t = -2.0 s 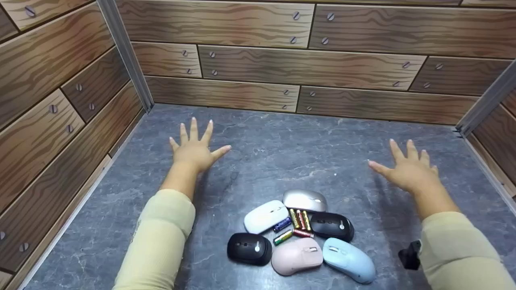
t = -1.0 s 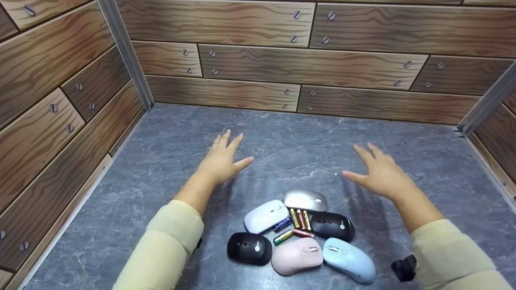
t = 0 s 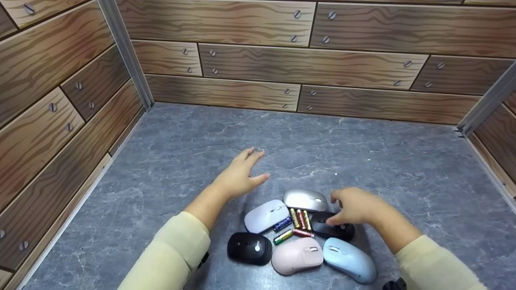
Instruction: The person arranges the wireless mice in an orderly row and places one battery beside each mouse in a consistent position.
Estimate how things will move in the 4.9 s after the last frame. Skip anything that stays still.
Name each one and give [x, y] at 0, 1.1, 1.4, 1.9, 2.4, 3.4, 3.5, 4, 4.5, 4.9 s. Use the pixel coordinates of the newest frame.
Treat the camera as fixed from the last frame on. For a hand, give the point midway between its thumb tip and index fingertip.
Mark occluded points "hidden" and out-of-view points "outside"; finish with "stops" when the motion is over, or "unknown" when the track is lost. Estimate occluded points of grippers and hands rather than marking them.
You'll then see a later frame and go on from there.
black wireless mouse: [332, 226] [330, 225] [332, 225] [335, 225] [339, 214] [351, 189] [351, 188] [350, 187] [353, 178] [353, 172]
right hand: [335, 216] [330, 226] [337, 226] [340, 227] [343, 218] [354, 192] [353, 192] [353, 191] [355, 178] [356, 172]

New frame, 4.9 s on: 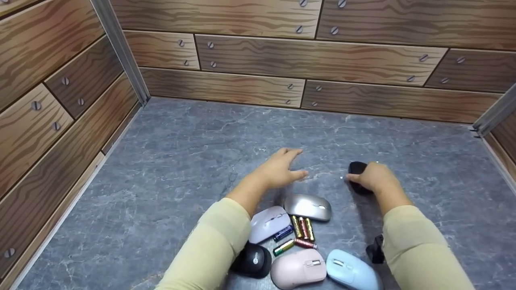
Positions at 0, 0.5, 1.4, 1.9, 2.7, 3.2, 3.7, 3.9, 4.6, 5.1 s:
black wireless mouse: [360, 177] [359, 168] stops
left hand: [311, 164] [308, 159] [305, 157] [301, 157] [295, 163] [293, 171] [293, 179] [293, 183] stops
right hand: [363, 176] [363, 170] [363, 165] [362, 159] [347, 170] [327, 184] [315, 202] [311, 206] [309, 209] [319, 204]

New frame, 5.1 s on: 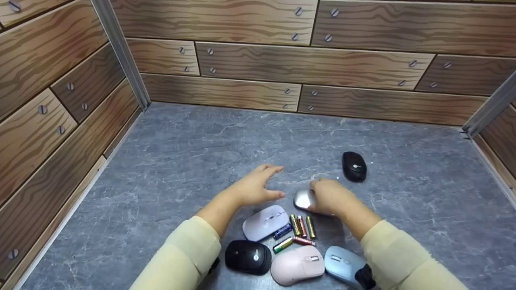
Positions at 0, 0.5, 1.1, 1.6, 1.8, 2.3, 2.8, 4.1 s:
silver wireless mouse: [311, 202] [324, 202] [330, 205] [331, 206] [330, 205] [330, 205] [330, 203] [327, 197]
right hand: [316, 203] [330, 199] [330, 202] [332, 189] [331, 192] [333, 204] [335, 208] [331, 200]

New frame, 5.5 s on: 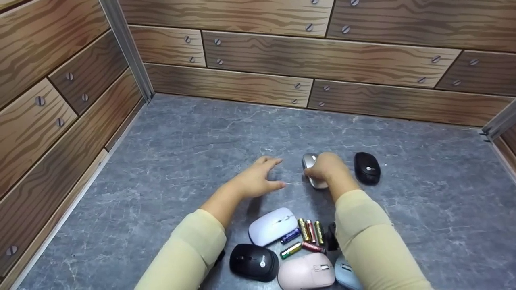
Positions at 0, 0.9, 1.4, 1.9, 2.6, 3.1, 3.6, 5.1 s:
right hand: [318, 175] [317, 165] [316, 163] [316, 162] [322, 158] [330, 173] [334, 188] [330, 200]

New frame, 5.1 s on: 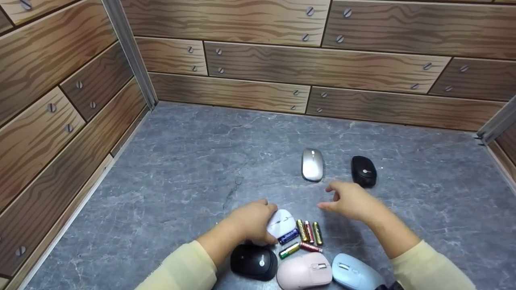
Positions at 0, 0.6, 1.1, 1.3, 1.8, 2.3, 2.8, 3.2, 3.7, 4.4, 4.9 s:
white wireless mouse: [273, 226] [274, 225] [268, 211] [266, 206] [266, 181] [267, 167] [267, 165] [267, 161] stops
left hand: [283, 229] [281, 229] [275, 217] [273, 210] [274, 186] [276, 170] [275, 168] [275, 165] [276, 162] [276, 163] [269, 162]
right hand: [327, 201] [321, 205] [319, 201] [319, 200] [316, 191] [314, 184] [317, 182] [317, 180] stops

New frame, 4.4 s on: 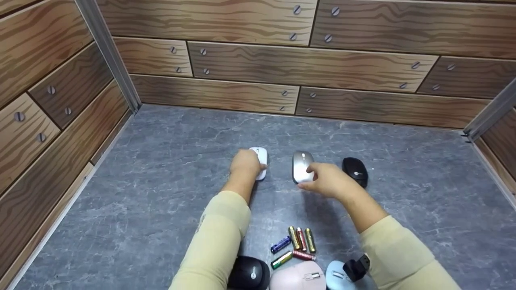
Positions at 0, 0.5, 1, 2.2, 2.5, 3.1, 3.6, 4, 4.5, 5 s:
black wireless mouse: [248, 274] [248, 274] [248, 274] [245, 276] [246, 271] [250, 251] [247, 244] [249, 244] [252, 234] [254, 226]
left hand: [266, 167] [259, 167] [264, 170] [263, 275] [263, 271] [261, 249] [257, 229] [260, 233] [262, 229] [263, 228]
right hand: [309, 182] [311, 183] [315, 184] [315, 191] stops

